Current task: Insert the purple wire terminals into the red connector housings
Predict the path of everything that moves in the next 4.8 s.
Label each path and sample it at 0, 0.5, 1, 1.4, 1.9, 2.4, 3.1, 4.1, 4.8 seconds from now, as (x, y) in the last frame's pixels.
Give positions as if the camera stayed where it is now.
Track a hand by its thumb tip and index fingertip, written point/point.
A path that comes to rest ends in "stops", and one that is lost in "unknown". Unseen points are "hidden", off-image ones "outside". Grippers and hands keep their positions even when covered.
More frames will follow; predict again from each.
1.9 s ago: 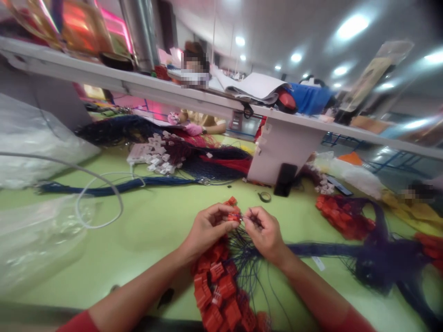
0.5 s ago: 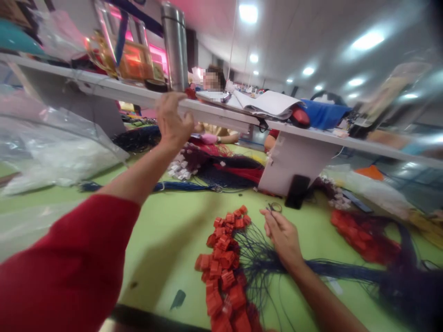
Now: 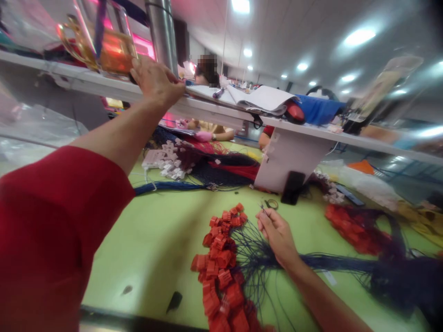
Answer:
red connector housing: (231, 215) (226, 209) (236, 222) (237, 225) (237, 230) (237, 232) (239, 232) hidden hidden
single purple wire with terminal: (267, 216) (260, 223) (260, 228) (262, 231) (257, 233) (255, 236) (254, 239) (259, 228) (254, 225)
left hand: (189, 85)/(177, 79) (232, 209)/(230, 202) (241, 231)/(241, 218) (241, 231)/(241, 220) (237, 226)/(240, 223) (236, 223)/(241, 224) (241, 229)/(242, 231) (271, 193)/(278, 193) (250, 159)/(254, 159)
right hand: (260, 213)/(258, 222) (254, 221)/(250, 226) (251, 225)/(252, 233) (253, 229)/(254, 233) (254, 234)/(252, 235) (254, 237)/(250, 238) (247, 239)/(244, 242) (251, 221)/(245, 231) (249, 225)/(243, 233)

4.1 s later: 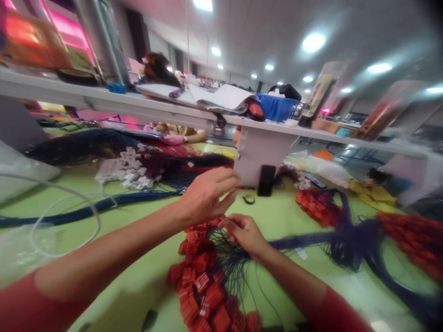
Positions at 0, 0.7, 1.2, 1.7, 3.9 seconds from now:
single purple wire with terminal: (232, 223) (227, 222) (225, 224) (221, 232) (223, 233)
white paper notebook: (204, 96) (204, 96) (204, 96) (204, 96) (226, 82)
left hand: (237, 188)/(244, 187) (214, 157)/(219, 157) (173, 131)/(171, 114) unknown
right hand: (222, 218)/(220, 229) (221, 222)/(218, 231) (218, 224)/(217, 234) (212, 233)/(213, 242) (219, 230)/(215, 240)

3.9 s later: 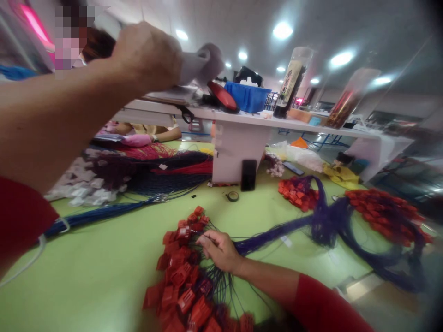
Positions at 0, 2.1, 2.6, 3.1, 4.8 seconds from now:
red connector housing: hidden hidden hidden (215, 211) (220, 200)
single purple wire with terminal: (206, 239) (205, 240) (204, 240) (236, 220) (228, 220)
white paper notebook: (190, 68) (163, 86) stops
right hand: (200, 237)/(198, 248) (198, 241)/(198, 251) (198, 243)/(199, 251) (247, 203)/(247, 199) (337, 118)/(346, 113)

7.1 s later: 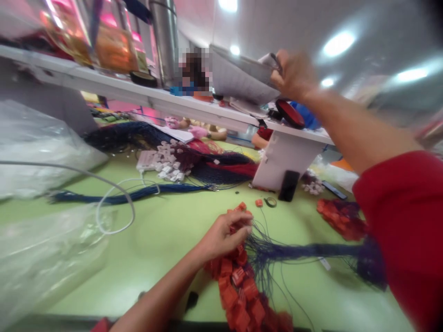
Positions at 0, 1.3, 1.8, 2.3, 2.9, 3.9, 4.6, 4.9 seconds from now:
red connector housing: hidden hidden hidden hidden (243, 222) (244, 227) (242, 228) (241, 231)
white paper notebook: (246, 77) (263, 106) stops
left hand: (251, 228)/(255, 222) (210, 221)/(216, 214) (210, 218)/(216, 214) (200, 205)/(203, 193) (242, 231)/(239, 218) (243, 236)/(243, 222) (241, 237)/(240, 224) (244, 238)/(240, 225)

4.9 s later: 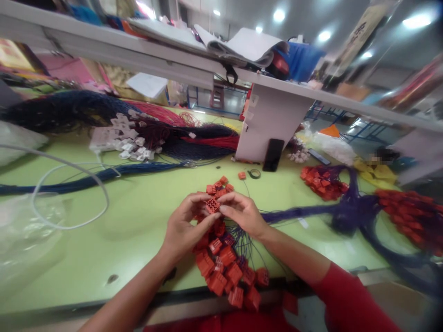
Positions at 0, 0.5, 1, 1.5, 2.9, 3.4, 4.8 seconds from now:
red connector housing: (213, 206) (211, 206) (211, 207) (213, 207) (201, 207) (200, 205) (187, 198)
right hand: (219, 209)/(218, 203) (240, 200)/(240, 201) (249, 192)/(253, 192) (249, 190)/(251, 194) (248, 191)/(250, 194) (248, 191)/(250, 194) (246, 180)/(245, 181)

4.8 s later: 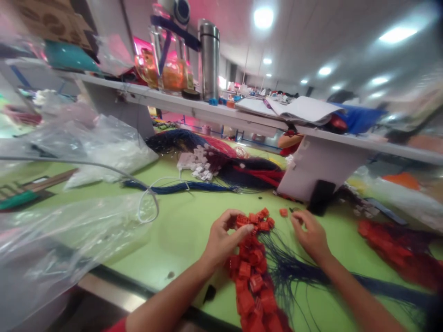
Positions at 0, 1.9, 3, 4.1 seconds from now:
red connector housing: (241, 221) hidden (207, 207) (200, 204)
thin metal pin tool: hidden hidden (212, 211) (216, 202)
left hand: (252, 225)/(244, 219) (206, 199)/(208, 201) (202, 204)/(208, 203) (201, 201)/(201, 204)
right hand: (292, 217)/(289, 218) (182, 209)/(178, 208) (217, 215)/(217, 221) (220, 207)/(219, 214)

